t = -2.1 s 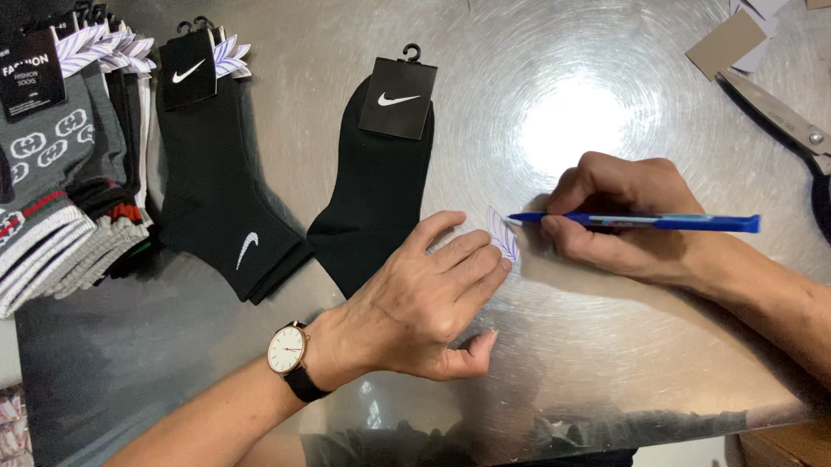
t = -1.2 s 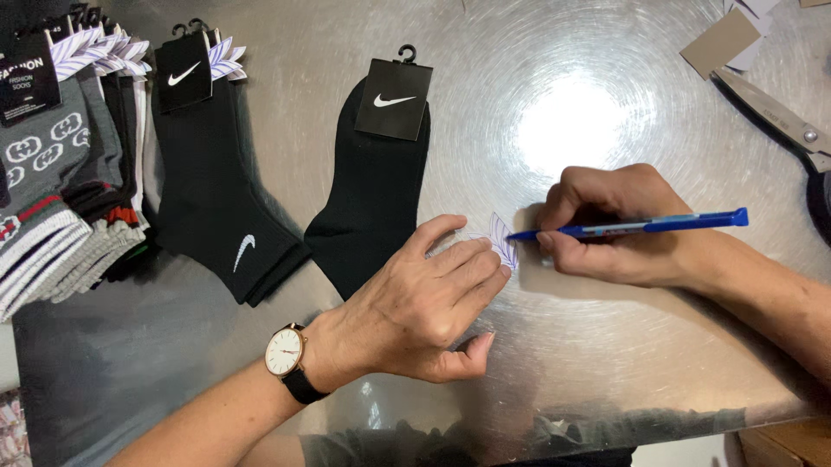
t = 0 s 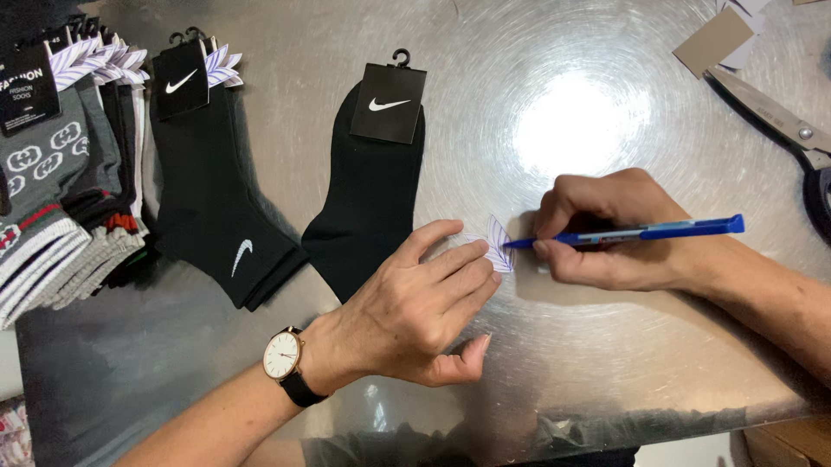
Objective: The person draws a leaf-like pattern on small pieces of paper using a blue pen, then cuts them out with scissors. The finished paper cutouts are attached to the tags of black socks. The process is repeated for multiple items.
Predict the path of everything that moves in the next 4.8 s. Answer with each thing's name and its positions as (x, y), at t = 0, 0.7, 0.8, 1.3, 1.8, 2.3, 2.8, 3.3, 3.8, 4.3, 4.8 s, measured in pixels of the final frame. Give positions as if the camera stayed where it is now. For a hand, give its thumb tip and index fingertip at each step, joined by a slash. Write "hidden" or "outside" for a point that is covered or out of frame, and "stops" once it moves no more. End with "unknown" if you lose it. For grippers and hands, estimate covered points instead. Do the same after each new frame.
blue pen: (625, 233) (622, 224) (620, 236) (620, 230) (635, 201) (625, 227) (629, 214) (630, 222) (630, 224) (632, 218) (639, 238)
leaf-patterned paper cutout: (499, 246) (501, 247) (501, 247) (502, 247) (505, 239) (506, 253) (510, 254) (510, 253) (510, 254) (513, 254) (516, 251)
left hand: (477, 335)/(492, 279) (481, 335)/(487, 281) (482, 334)/(488, 282) (484, 334)/(490, 282) (480, 337)/(500, 261) (476, 336)/(493, 276) stops
right hand: (540, 263)/(556, 250) (536, 247)/(550, 236) (540, 264)/(554, 253) (535, 250)/(552, 239) (553, 218)/(561, 208) (546, 258)/(558, 253) (545, 240)/(557, 234) (544, 249)/(559, 242) (547, 253)/(559, 246) (547, 241)/(561, 236) (553, 262)/(569, 257)

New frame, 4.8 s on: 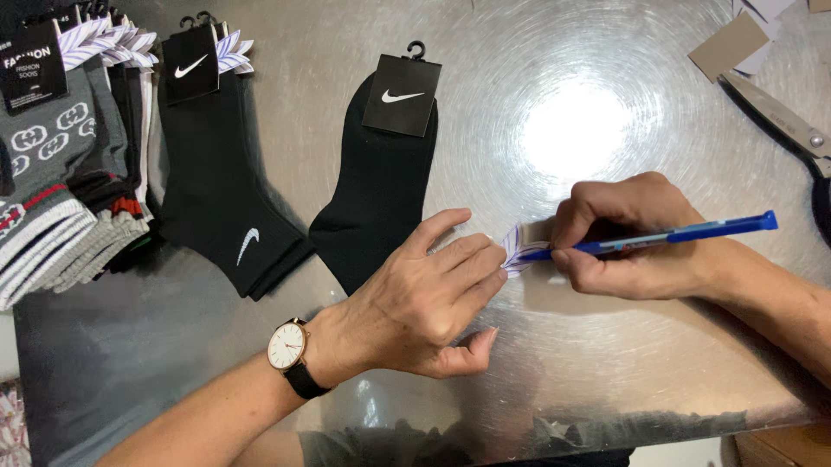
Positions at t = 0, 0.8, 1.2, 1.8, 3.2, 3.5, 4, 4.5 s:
blue pen: (645, 240) (638, 228) (638, 226) (633, 224) (632, 262) (633, 253) stops
right hand: (557, 262)/(574, 257) (549, 250)/(563, 243) (550, 248)/(565, 241) (553, 240)/(566, 233) (548, 285)/(562, 277) (547, 273)/(563, 265) (545, 267)/(561, 257) (546, 261)/(561, 251)

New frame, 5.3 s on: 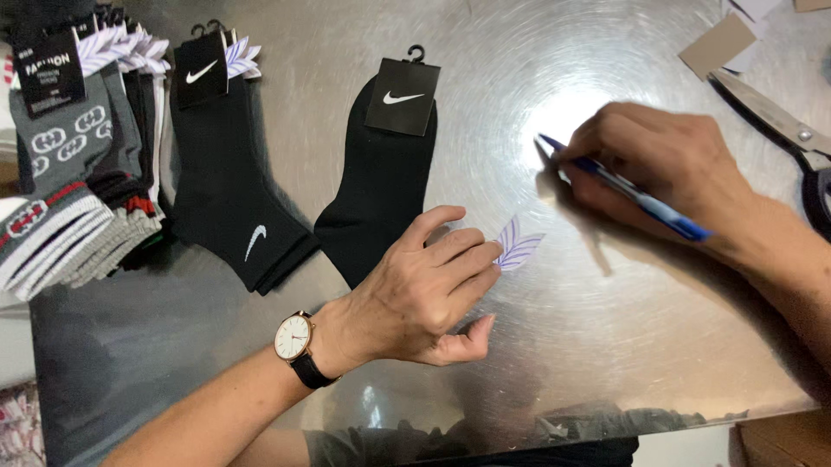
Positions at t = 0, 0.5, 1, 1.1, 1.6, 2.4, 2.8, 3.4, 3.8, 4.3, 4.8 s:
blue pen: (623, 188) (568, 125) stops
leaf-patterned paper cutout: (518, 245) (504, 231) (535, 272) (553, 281) (633, 321) (523, 104) (475, 129) (486, 142) (474, 141) (461, 146) (460, 156)
black Nike socks with tag: (380, 182) (380, 182) (380, 182) (380, 182) (380, 182) (442, 228) (435, 251) (428, 264) (424, 263) (420, 267) (414, 272)
left hand: (484, 319)/(489, 272) (425, 208)/(437, 196) (448, 191)/(465, 192) (483, 224)/(487, 213) (497, 199)/(465, 192) (497, 187)/(449, 183) (448, 183)/(439, 183) (433, 173)/(425, 194) (434, 169)/(423, 193) (425, 173)/(420, 193) (422, 181)/(418, 192)
right hand: (573, 166)/(581, 160) (534, 199)/(532, 189) (540, 328)/(559, 300) (570, 349)/(582, 306) (646, 326)/(637, 316) (531, 112)/(519, 79) (482, 115)/(477, 105) (492, 129)/(493, 131) (478, 133)/(478, 132) (457, 137)/(455, 130) (464, 144)/(463, 142)

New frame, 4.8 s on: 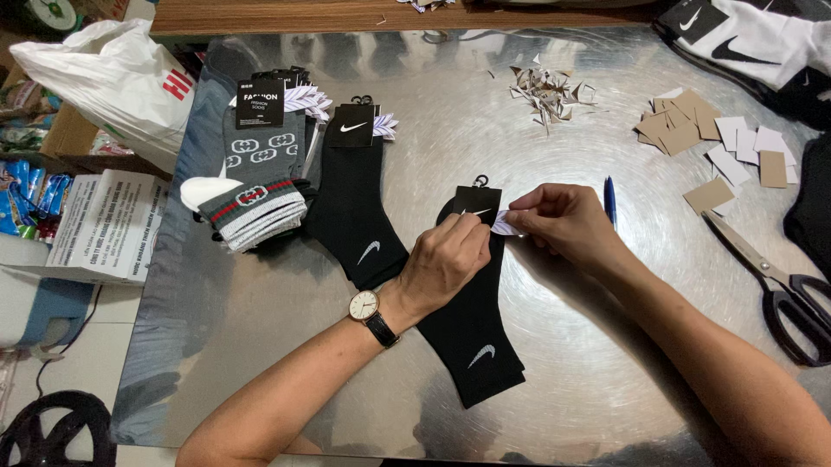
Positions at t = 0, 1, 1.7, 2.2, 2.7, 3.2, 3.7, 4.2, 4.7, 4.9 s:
black Nike socks with tag: (471, 301) (474, 304) (361, 196) (344, 197) stops
black Nike socks with tag: (812, 208) (812, 208) (812, 208) (812, 208) (812, 208) (628, 208) (486, 246) (430, 245) (444, 248) (444, 248)
small brown and white card: hidden hidden hidden hidden hidden hidden hidden hidden (689, 91) (650, 122)
left hand: (481, 235)/(477, 242) (503, 251)/(483, 221) (361, 234)/(354, 220) (344, 247)/(340, 226) (418, 363)/(452, 334) outside/(547, 463) (479, 289)/(484, 247) (442, 286)/(437, 206) (512, 235)/(507, 181) (559, 214)/(553, 173)
right hand: (513, 215)/(511, 213) (515, 216)/(522, 202) (336, 117)/(357, 90) (760, 197)/(770, 195) (820, 229)/outside (705, 206)/(682, 172) (675, 174)/(674, 158) (645, 101)/(679, 81) (696, 76)/(700, 74) (662, 115)/(672, 111)

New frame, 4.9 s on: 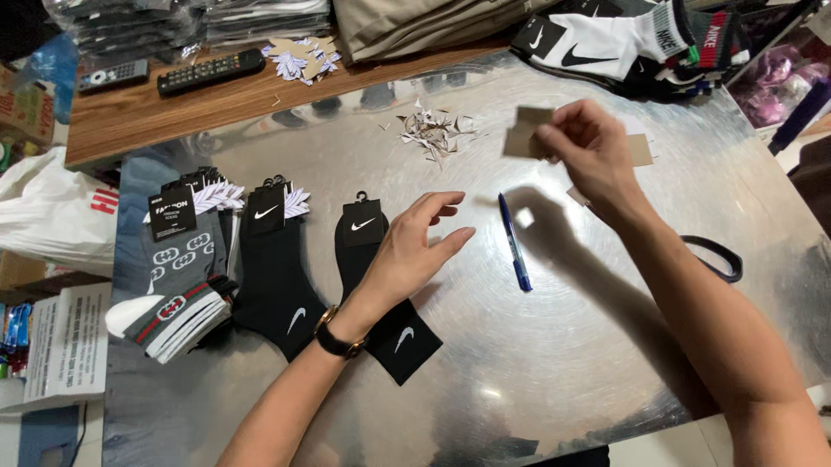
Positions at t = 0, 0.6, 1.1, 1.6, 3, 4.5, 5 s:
small brown and white card: (530, 132) (488, 190) (476, 212) (477, 218) (468, 230) (455, 193) (441, 177)
black-handled scissors: (701, 254) (701, 254) (701, 254) (701, 254) (701, 254) (661, 241) (703, 239)
left hand: (471, 234)/(461, 197) (476, 226)/(469, 198) (460, 221)/(467, 202) (454, 227)/(467, 213) (459, 231)/(459, 229) (452, 208)/(454, 202) (438, 192)/(439, 182)
right hand: (537, 125)/(545, 119) (499, 199)/(499, 180) (493, 221)/(481, 206) (492, 220)/(480, 208) (478, 226)/(473, 224) (672, 255)/(671, 233) (716, 274)/(742, 241)

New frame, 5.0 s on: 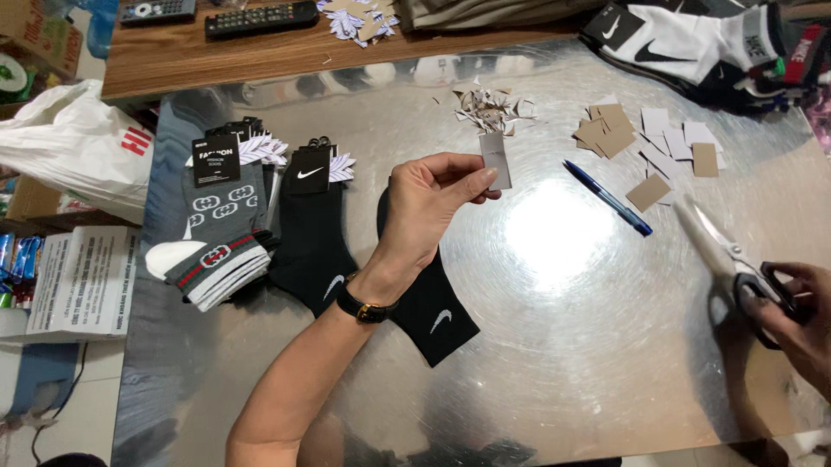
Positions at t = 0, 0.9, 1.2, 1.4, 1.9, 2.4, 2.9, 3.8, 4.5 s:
small brown and white card: (496, 161) (489, 156) (490, 157) (491, 158) (491, 163) (501, 176) (497, 181) (487, 183) (488, 184)
black-handled scissors: (743, 262) (520, 217) (520, 218) (519, 217) (517, 218) (521, 220) (531, 221) (527, 228) (527, 226)
left hand: (491, 176)/(492, 166) (486, 172)/(486, 161) (487, 177)/(488, 162) (488, 175)/(488, 162) (489, 180)/(488, 169) (498, 190)/(497, 179) (494, 194)/(497, 184) (491, 192)/(490, 191) (492, 193)/(495, 192)
right hand: (745, 299)/(777, 269) (530, 258)/(494, 233) (523, 264)/(496, 239) (520, 258)/(497, 241) (515, 260)/(503, 249) (513, 257)/(502, 252) (530, 244)/(506, 246) (527, 264)/(494, 246) (527, 260)/(499, 251)

